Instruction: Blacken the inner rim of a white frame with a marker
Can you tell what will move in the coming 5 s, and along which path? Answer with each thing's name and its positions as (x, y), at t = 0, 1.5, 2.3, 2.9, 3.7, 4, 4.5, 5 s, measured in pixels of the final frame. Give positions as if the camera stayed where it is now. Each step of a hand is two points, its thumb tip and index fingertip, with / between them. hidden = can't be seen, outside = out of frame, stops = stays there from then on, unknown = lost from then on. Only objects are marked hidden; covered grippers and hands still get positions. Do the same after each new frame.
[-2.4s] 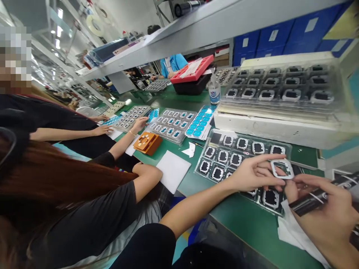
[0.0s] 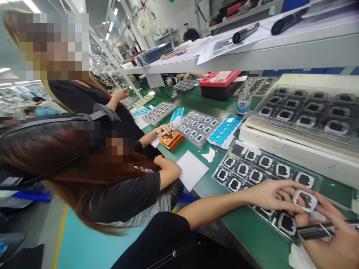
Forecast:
white plastic frame: (305, 200) (300, 206) (300, 203) (293, 202) stops
black marker: (319, 230) (352, 243) (357, 266) (343, 255) (343, 256) (344, 256) (338, 254) (318, 247)
left hand: (309, 227)/(315, 191) (303, 224)/(304, 199) (309, 223)/(303, 197) (300, 218)/(297, 198) (300, 216)/(297, 199) (297, 214)/(296, 199) (297, 216)/(294, 200) (296, 219)/(293, 199)
right hand: (298, 211)/(307, 200) (326, 214)/(340, 217) (320, 224)/(323, 214) (312, 218)/(321, 226) (309, 217)/(318, 223) (311, 217)/(317, 223) (309, 216)/(310, 221) (301, 215)/(300, 223)

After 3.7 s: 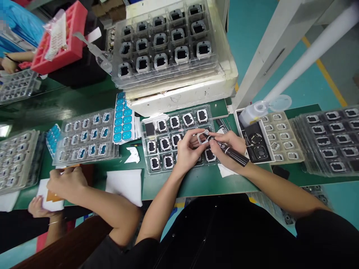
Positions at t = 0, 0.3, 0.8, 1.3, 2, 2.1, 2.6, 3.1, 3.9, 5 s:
black marker: (231, 152) (231, 152) (229, 152) (222, 157) (223, 155) (225, 156) (229, 150) (229, 150) (229, 147) (225, 150)
right hand: (210, 143)/(214, 143) (210, 142)/(214, 143) (210, 141)/(212, 144) (208, 144)/(209, 151) (207, 144)/(209, 150) (208, 143)/(210, 149) (211, 139)/(214, 143) (210, 139)/(214, 144) (211, 136)/(214, 142) (209, 139)/(213, 145)

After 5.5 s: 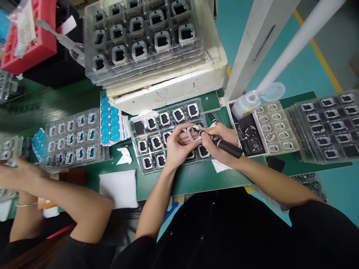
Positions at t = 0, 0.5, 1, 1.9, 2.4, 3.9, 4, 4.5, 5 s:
black marker: (223, 145) (223, 146) (220, 149) (221, 149) (222, 148) (221, 147) (221, 147) (222, 125) (212, 143)
right hand: (203, 133)/(207, 139) (202, 135)/(204, 139) (200, 135)/(198, 141) (200, 135)/(199, 144) (201, 135)/(200, 142) (201, 134)/(203, 140) (201, 135)/(204, 141) (217, 123)/(218, 122) (207, 134)/(213, 129)

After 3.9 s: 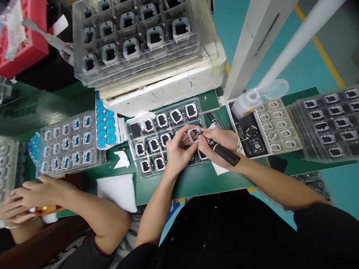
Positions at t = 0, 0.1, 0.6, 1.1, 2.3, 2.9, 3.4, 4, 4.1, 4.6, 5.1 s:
white plastic frame: (194, 134) (194, 135) (188, 137) (190, 136) (179, 177) (184, 176) (186, 173) (196, 176) (207, 174) (202, 176) (183, 176)
black marker: (221, 151) (220, 151) (214, 132) (192, 156) (216, 125) (209, 122) (208, 134) stops
crumpled white cloth: (220, 167) (220, 167) (220, 167) (220, 167) (220, 167) (220, 167) (223, 160) (228, 167) (227, 166) (227, 169) (225, 173)
left hand: (200, 141)/(194, 127) (200, 141)/(194, 127) (200, 148)/(188, 128) (201, 149)/(190, 128) (187, 181)/(184, 167) (194, 184)/(183, 164) (195, 182)/(186, 164) (204, 186)/(194, 167) (215, 185)/(206, 164) (211, 186)/(200, 166) (191, 181)/(179, 169)
right hand: (200, 136)/(202, 142) (200, 137)/(203, 143) (216, 124)/(217, 123) (206, 136)/(212, 131) (218, 115)/(212, 103) (207, 114)/(205, 109) (227, 150)/(225, 137) (252, 170)/(253, 155) (243, 164)/(246, 147) (249, 172)/(241, 161) (251, 157)/(245, 152)

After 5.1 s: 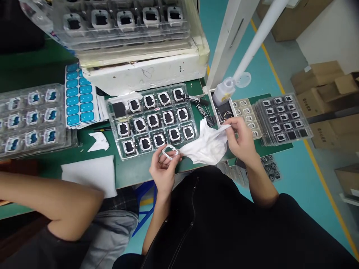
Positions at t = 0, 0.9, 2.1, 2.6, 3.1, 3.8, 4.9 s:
white plastic frame: (170, 152) (197, 140) (191, 140) (190, 143) stops
metal tweezers: hidden hidden hidden hidden hidden (227, 148) (214, 146)
left hand: (177, 155)/(166, 146) (207, 153)/(196, 134) (200, 147)/(189, 133) (199, 150)/(188, 136) (197, 150)/(187, 136) (196, 150)/(186, 137) (200, 151)/(188, 136)
right hand: (227, 127)/(223, 125) (222, 139)/(218, 137) (207, 134)/(202, 128) (208, 111)/(213, 109) (216, 118)/(220, 119) (225, 153)/(222, 152) (221, 152)/(212, 146)

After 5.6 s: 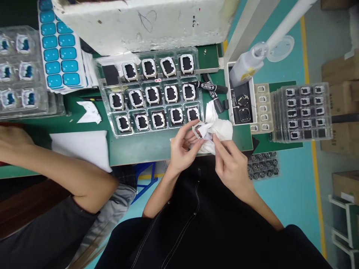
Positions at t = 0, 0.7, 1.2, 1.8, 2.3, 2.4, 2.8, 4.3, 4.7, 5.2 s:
white plastic frame: (200, 131) (202, 132) (213, 136) (212, 137) (210, 139) (214, 137) (216, 140) (215, 143) (204, 129) (206, 134)
metal tweezers: (215, 138) (224, 138) (227, 137) (228, 140) (230, 139) (231, 139) hidden hidden hidden hidden
left hand: (206, 142)/(198, 122) (207, 144)/(199, 123) (216, 153)/(213, 127) (215, 154)/(210, 129) (215, 155)/(208, 129) (217, 154)/(212, 128) (218, 156)/(215, 131) (216, 159)/(214, 134) (209, 141)/(200, 120) (209, 146)/(201, 127)
right hand: (220, 151)/(211, 133) (233, 150)/(224, 135) (232, 146)/(227, 140) (227, 144)/(225, 141) (231, 144)/(227, 145) (231, 143)/(227, 144) (228, 141)/(223, 141) (224, 136)/(223, 138) (211, 147)/(214, 141) (209, 142)/(210, 144)

